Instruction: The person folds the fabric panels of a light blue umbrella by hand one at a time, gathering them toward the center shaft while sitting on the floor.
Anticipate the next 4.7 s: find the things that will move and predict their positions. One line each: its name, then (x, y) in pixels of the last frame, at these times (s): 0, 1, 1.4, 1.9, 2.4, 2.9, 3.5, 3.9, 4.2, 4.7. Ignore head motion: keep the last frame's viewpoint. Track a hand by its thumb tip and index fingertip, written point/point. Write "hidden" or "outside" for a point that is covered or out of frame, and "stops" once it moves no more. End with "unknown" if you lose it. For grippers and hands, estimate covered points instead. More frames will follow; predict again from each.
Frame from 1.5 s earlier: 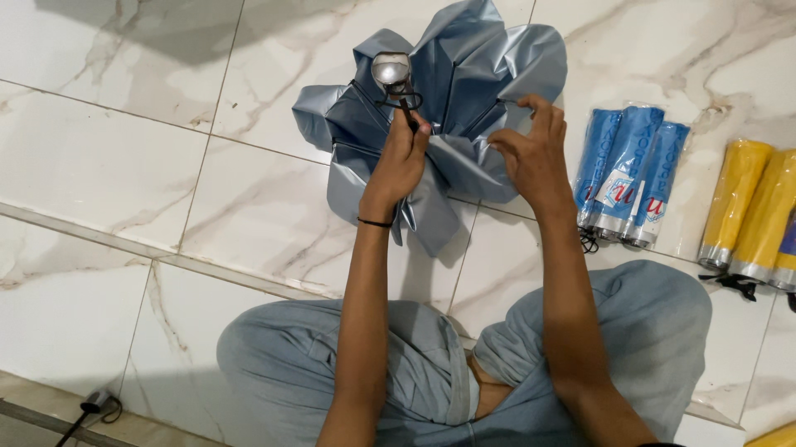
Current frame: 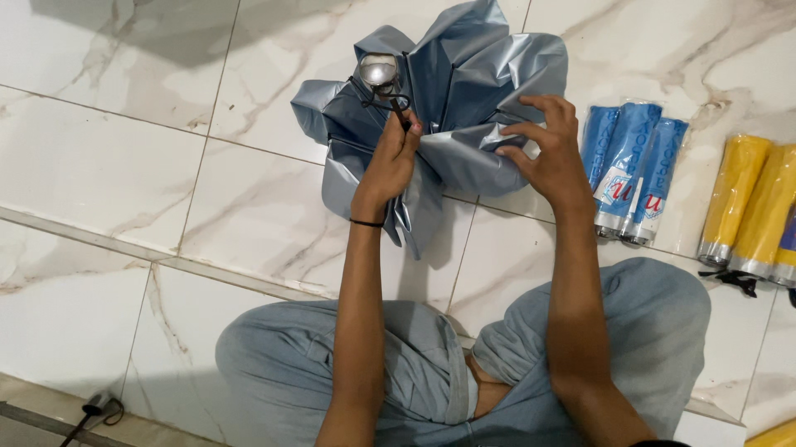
left hand: (416, 120)/(420, 128) (414, 120)/(419, 126) (413, 120)/(419, 128) (415, 120)/(419, 126) (416, 120)/(422, 126) (408, 116)/(414, 122) (403, 114)/(409, 119) (392, 113)/(400, 118) (405, 116)/(411, 121) (429, 126)/(433, 123)
right hand: (495, 148)/(501, 134) (510, 134)/(514, 137) (516, 142)/(514, 136) (515, 141)/(513, 142) (514, 135)/(508, 134) (511, 143)/(547, 104) (514, 138)/(503, 128) (511, 149)/(497, 149) (547, 111)/(544, 99) (485, 133)/(492, 116)

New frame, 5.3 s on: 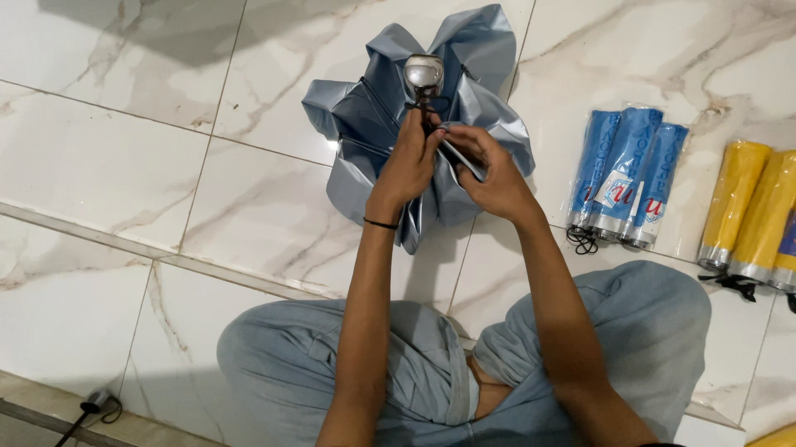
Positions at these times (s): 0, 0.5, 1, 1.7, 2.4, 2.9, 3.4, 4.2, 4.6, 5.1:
left hand: (437, 130)/(431, 98) (433, 124)/(435, 109) (421, 116)/(426, 119) (438, 127)/(438, 126) (445, 132)/(450, 127) (435, 125)/(436, 111) (434, 130)/(432, 132) (424, 121)/(418, 118) (408, 118)/(409, 122) (404, 116)/(409, 119)
right hand: (458, 168)/(447, 125) (469, 175)/(449, 126) (472, 171)/(457, 147) (490, 186)/(489, 163) (495, 188)/(491, 162) (449, 162)/(443, 147) (430, 171)/(427, 143) (392, 216)/(399, 154) (423, 186)/(414, 157) (479, 150)/(457, 147)

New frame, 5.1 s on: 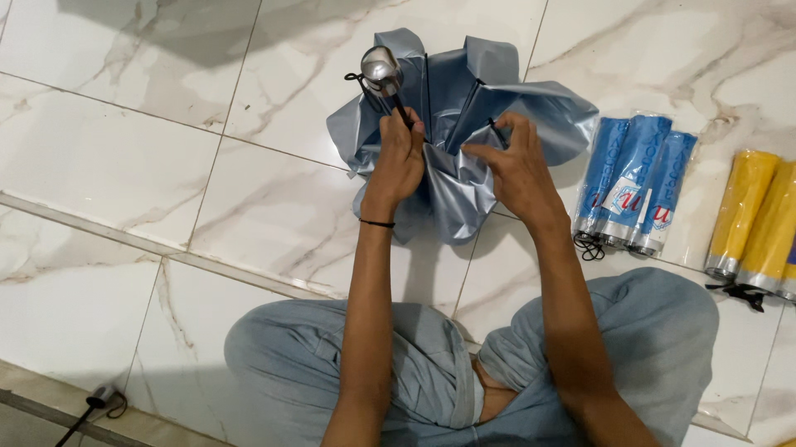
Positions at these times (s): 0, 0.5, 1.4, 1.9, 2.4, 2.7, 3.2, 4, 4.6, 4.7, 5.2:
left hand: (416, 121)/(421, 124) (412, 120)/(420, 126) (404, 120)/(413, 122) (405, 123)/(412, 123) (403, 123)/(410, 123) (406, 121)/(414, 123) (406, 121)/(412, 121) (451, 133)/(453, 129) (429, 125)/(432, 127) (429, 124)/(432, 127) (437, 130)/(440, 126)
right hand: (488, 156)/(467, 153) (473, 166)/(458, 152) (489, 182)/(489, 166) (517, 160)/(520, 168) (511, 169)/(515, 172) (512, 175)/(512, 163) (522, 152)/(519, 166) (472, 157)/(486, 129) (495, 180)/(471, 142) (500, 183)/(480, 147) (458, 164)/(451, 148)

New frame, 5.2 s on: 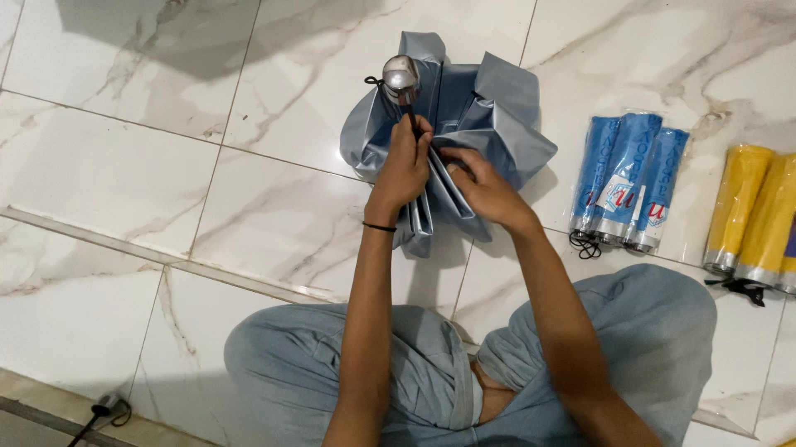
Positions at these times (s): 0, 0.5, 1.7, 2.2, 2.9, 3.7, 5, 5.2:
light blue folding umbrella: (444, 144) (441, 141) (431, 184) (427, 187) (428, 189) (415, 188) (400, 185) (401, 182)
left hand: (427, 132)/(429, 128) (422, 135)/(417, 132) (409, 171)/(410, 169) (395, 172)/(397, 170) (414, 178)/(413, 176) (407, 175)/(408, 175) (394, 175)/(395, 174) (405, 178)/(393, 174)
right hand: (448, 165)/(442, 150) (420, 201)/(408, 166) (501, 191)/(498, 186) (506, 198)/(507, 197) (476, 187)/(476, 173) (443, 204)/(428, 171) (400, 223)/(399, 195) (389, 227)/(396, 196)

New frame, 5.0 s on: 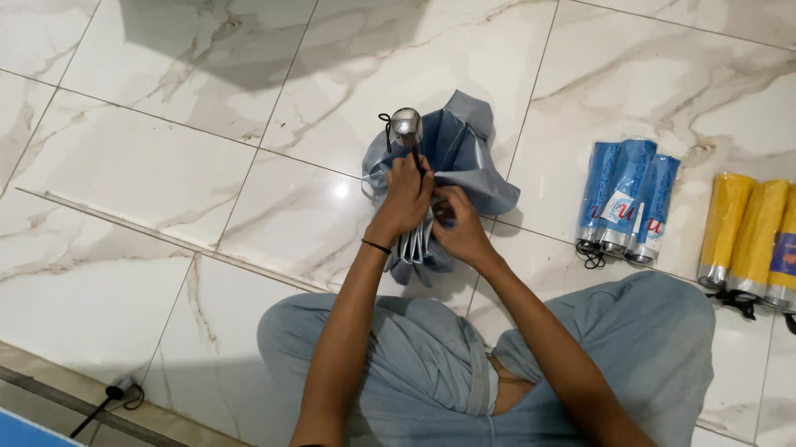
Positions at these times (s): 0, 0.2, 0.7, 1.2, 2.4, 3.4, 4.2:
light blue folding umbrella: (434, 181) (435, 179) (428, 176) (435, 184) (450, 190) (454, 195) (454, 199)
left hand: (431, 170)/(430, 171) (440, 174)/(428, 171) (418, 157)/(404, 159) (415, 152)/(407, 166) (436, 164)/(431, 171) (446, 173)/(444, 170) (452, 175)/(450, 171)
right hand: (430, 216)/(431, 192) (420, 219)/(429, 191) (402, 229)/(418, 183) (411, 234)/(418, 193) (533, 174)/(529, 180) (528, 174)/(521, 182) (491, 187)/(489, 176)

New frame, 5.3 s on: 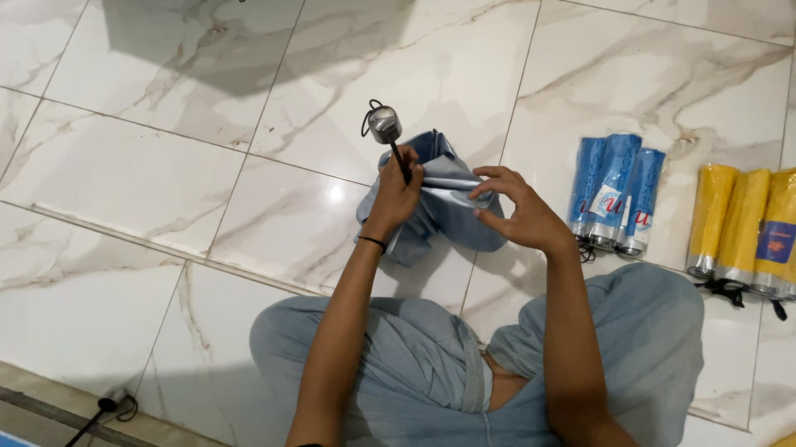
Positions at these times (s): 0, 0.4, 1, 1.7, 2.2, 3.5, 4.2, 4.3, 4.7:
left hand: (416, 164)/(418, 158) (420, 161)/(419, 159) (416, 162)/(418, 159) (410, 160)/(410, 156) (411, 160)/(411, 156) (429, 174)/(428, 172) (428, 173)/(422, 171) (439, 174)/(425, 175) (422, 164)/(414, 146)
right hand: (477, 215)/(469, 198) (490, 200)/(481, 192) (480, 211)/(478, 212) (478, 217)/(470, 213) (474, 221)/(465, 217) (433, 212)/(430, 198) (407, 226)/(414, 191) (400, 242)/(409, 198) (397, 250)/(406, 206)

